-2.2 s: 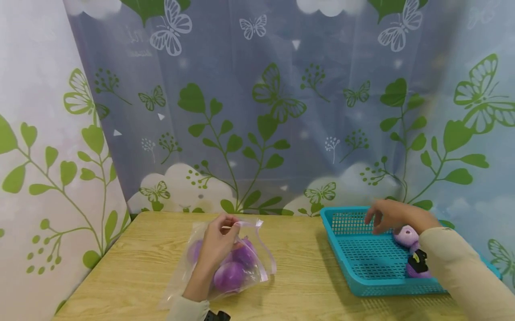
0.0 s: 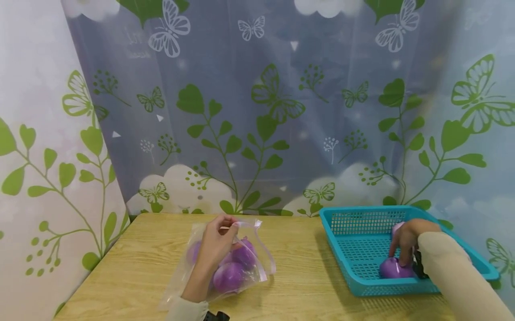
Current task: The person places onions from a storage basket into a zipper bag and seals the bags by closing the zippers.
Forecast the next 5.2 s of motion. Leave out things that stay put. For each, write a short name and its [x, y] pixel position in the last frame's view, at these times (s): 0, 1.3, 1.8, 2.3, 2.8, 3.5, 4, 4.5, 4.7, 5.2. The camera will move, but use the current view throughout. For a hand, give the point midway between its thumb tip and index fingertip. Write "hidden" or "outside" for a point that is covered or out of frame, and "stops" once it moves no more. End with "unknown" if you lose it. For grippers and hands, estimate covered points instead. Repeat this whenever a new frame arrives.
dark purple onion: [396, 270] [377, 249] [354, 231] [320, 237] [284, 245] [257, 245] [249, 247] [241, 247] [237, 249] [226, 259]
right hand: [385, 254] [365, 235] [343, 222] [312, 228] [279, 237] [256, 238] [249, 239] [249, 238] [249, 241] [245, 243]

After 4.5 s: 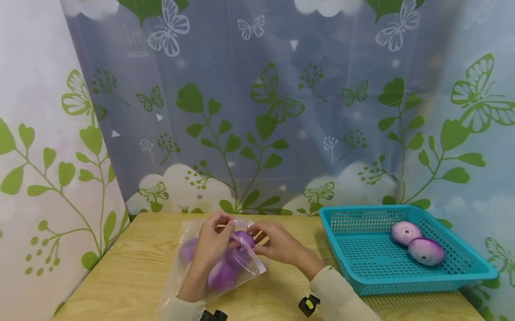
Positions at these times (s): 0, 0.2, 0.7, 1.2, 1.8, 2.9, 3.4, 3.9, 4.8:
dark purple onion: [241, 246] [237, 249] [226, 259] stops
pale purple onion: [426, 251] [426, 251] [426, 251] [426, 251] [426, 251] [426, 251] [426, 251] [420, 251] [405, 250]
right hand: [249, 237] [248, 240] [245, 242] [245, 244] [277, 224] [385, 220] unknown

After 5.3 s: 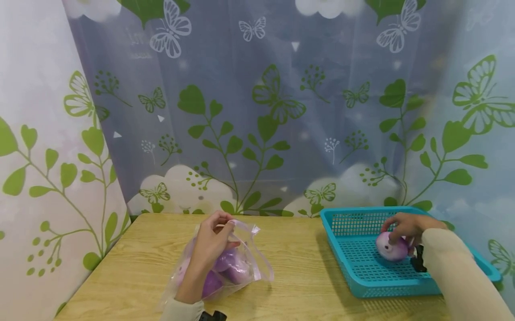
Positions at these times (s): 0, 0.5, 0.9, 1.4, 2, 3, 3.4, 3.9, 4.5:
pale purple onion: [392, 246] [362, 227] [340, 224] [307, 232] [278, 242] [264, 252] [263, 251] [262, 251] [256, 250]
right hand: [380, 232] [351, 218] [332, 213] [302, 223] [276, 233] [264, 243] [264, 243] [262, 242] [258, 241]

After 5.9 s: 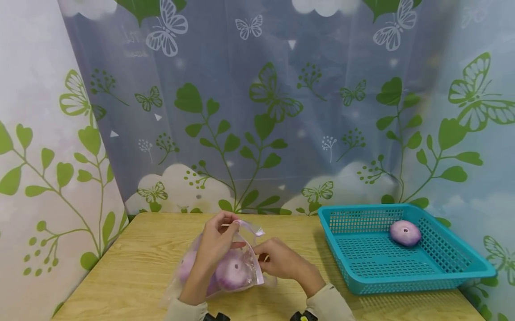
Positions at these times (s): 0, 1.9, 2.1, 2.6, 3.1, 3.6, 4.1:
pale purple onion: [405, 233] [405, 233] [405, 233] [397, 234] [388, 235] [380, 236] [370, 231]

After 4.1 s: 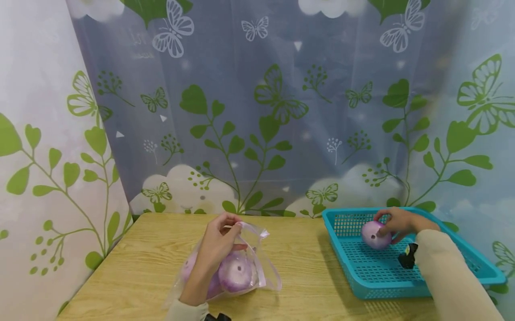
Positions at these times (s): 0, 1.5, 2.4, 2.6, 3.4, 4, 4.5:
pale purple onion: [237, 273] [237, 274] [238, 276] [238, 276] [235, 278] [231, 280] [227, 282]
pale purple onion: [377, 235] [303, 237] [277, 250] [271, 253] [256, 250] [251, 251] [247, 253]
right hand: [370, 224] [299, 229] [276, 242] [270, 245] [257, 243] [251, 243] [248, 246]

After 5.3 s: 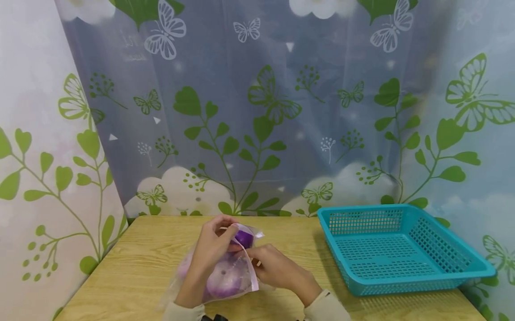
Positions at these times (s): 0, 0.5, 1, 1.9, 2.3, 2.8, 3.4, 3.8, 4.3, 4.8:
clear zipper bag: [219, 270] [221, 269] [222, 269] [233, 257] [240, 250] [249, 246] [253, 248] stops
pale purple onion: [224, 279] [223, 279] [224, 279] [244, 268] [248, 266] hidden hidden hidden hidden hidden
pale purple onion: [241, 240] [241, 243] [242, 244] [245, 235] [260, 231] [270, 230] [277, 235] [275, 238] stops
left hand: [240, 221] [239, 220] [240, 220] [227, 211] [214, 203] [225, 208] [217, 206] [220, 213] [236, 193] [290, 205]
right hand: [243, 257] [258, 236] [261, 233] [264, 214] [271, 204] [280, 200] [292, 201] [291, 209] stops

